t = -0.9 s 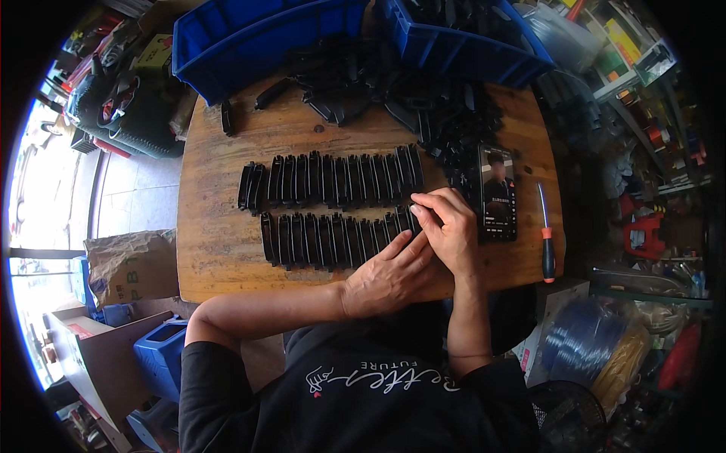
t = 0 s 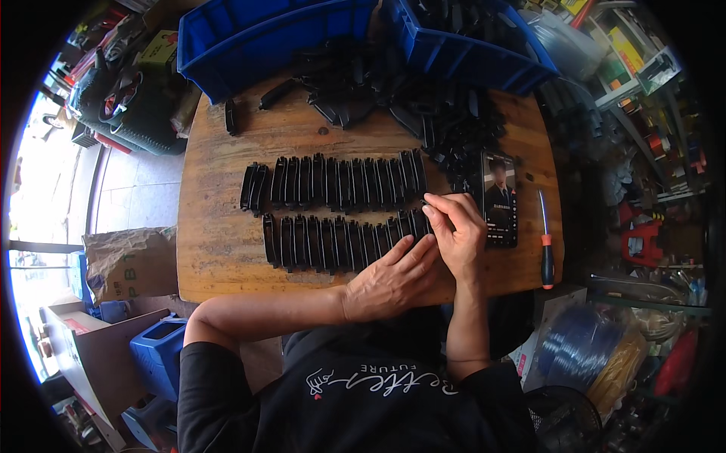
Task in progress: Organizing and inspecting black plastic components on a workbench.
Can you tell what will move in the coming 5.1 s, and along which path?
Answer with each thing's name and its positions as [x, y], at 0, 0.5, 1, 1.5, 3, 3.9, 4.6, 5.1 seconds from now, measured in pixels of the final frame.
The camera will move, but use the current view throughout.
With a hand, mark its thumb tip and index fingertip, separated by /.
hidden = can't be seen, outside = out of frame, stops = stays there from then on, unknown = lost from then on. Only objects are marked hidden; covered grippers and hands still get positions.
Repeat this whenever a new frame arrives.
screwdriver with orange and black handle: [546, 240] [546, 240] [546, 240] [546, 240] [546, 240] [548, 239] [504, 215] [496, 201]
right hand: [429, 206]/[429, 196] [435, 205]/[436, 195] [410, 219]/[408, 211] [445, 202]/[442, 192] [404, 226]/[400, 222] [542, 240]/[555, 231] [476, 171]/[459, 187] [478, 152]/[459, 179]

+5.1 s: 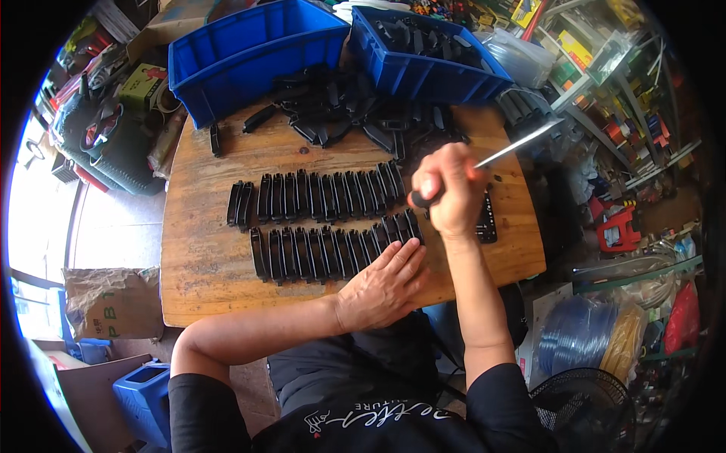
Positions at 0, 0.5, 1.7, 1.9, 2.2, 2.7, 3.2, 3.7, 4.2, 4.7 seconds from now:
screwdriver with orange and black handle: [472, 171] [417, 173] [432, 217] [439, 214] [385, 227] [368, 247] [443, 239] [360, 246] [417, 194] [374, 188]
left hand: [412, 307]/[425, 269] [410, 306]/[426, 267] [373, 296]/[387, 261] [375, 299]/[384, 263] [372, 295]/[383, 264] [366, 302]/[382, 275] [363, 296]/[379, 270] [363, 298]/[375, 275] [364, 297]/[379, 273] [364, 295]/[381, 269]
right hand: [448, 146]/[434, 176] [385, 162]/[387, 184] [430, 217]/[431, 215] [426, 210]/[433, 203] [382, 227]/[385, 221] [378, 243]/[377, 240] [443, 238]/[442, 226] [369, 237]/[363, 229] [395, 186]/[389, 182] [347, 189]/[349, 191]

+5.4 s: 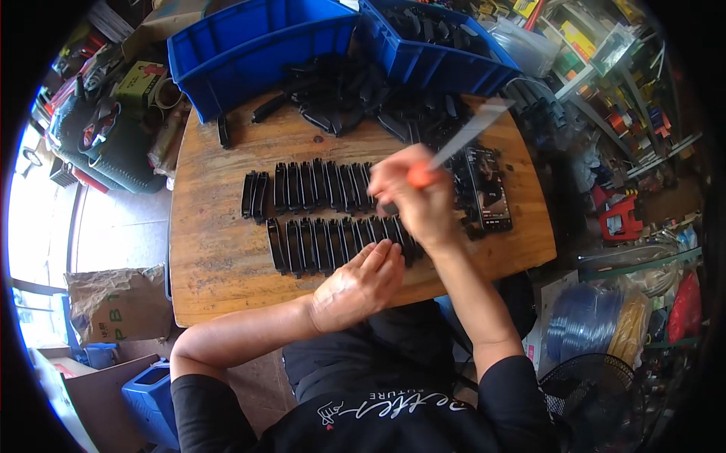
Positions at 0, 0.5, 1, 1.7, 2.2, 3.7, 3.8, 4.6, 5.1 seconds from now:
screwdriver with orange and black handle: [423, 173] [460, 225] [458, 223] [396, 224] [362, 246] [467, 237] [459, 234] [464, 228] [430, 229]
left hand: [381, 287]/[397, 259] [379, 284]/[392, 262] [377, 279]/[375, 253] [377, 279]/[374, 255] [379, 288]/[372, 266] [363, 291]/[380, 255] [341, 291]/[365, 244] [350, 274]/[359, 252] [344, 280]/[354, 252]
right hand: [385, 166]/[384, 179] [457, 224]/[460, 216] [451, 225]/[456, 216] [389, 222]/[380, 211] [363, 238]/[362, 230] [460, 236]/[466, 225] [455, 231]/[460, 221] [465, 232]/[467, 221] [413, 228]/[410, 217]

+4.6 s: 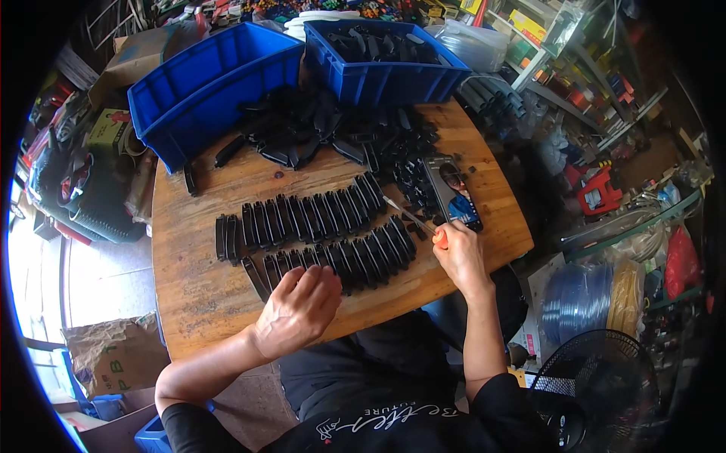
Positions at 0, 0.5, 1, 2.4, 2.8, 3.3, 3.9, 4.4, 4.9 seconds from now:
screwdriver with orange and black handle: [438, 238] [400, 246] [356, 242] [334, 265] [374, 242] [418, 208] [333, 251] [324, 254] [318, 267]
left hand: [331, 300]/[336, 277] [327, 306]/[331, 278] [333, 302]/[330, 280] [332, 311]/[326, 284] [329, 306]/[329, 280] [331, 306]/[332, 281] [334, 304]/[331, 281] [330, 310]/[330, 292] [329, 309]/[331, 293]
right hand: [440, 241]/[440, 230] [384, 248]/[379, 238] [342, 249]/[337, 240] [333, 254]/[338, 257] [367, 241]/[361, 230] [417, 209]/[418, 206] [329, 246]/[322, 240] [322, 253]/[323, 248] [322, 259]/[325, 259]

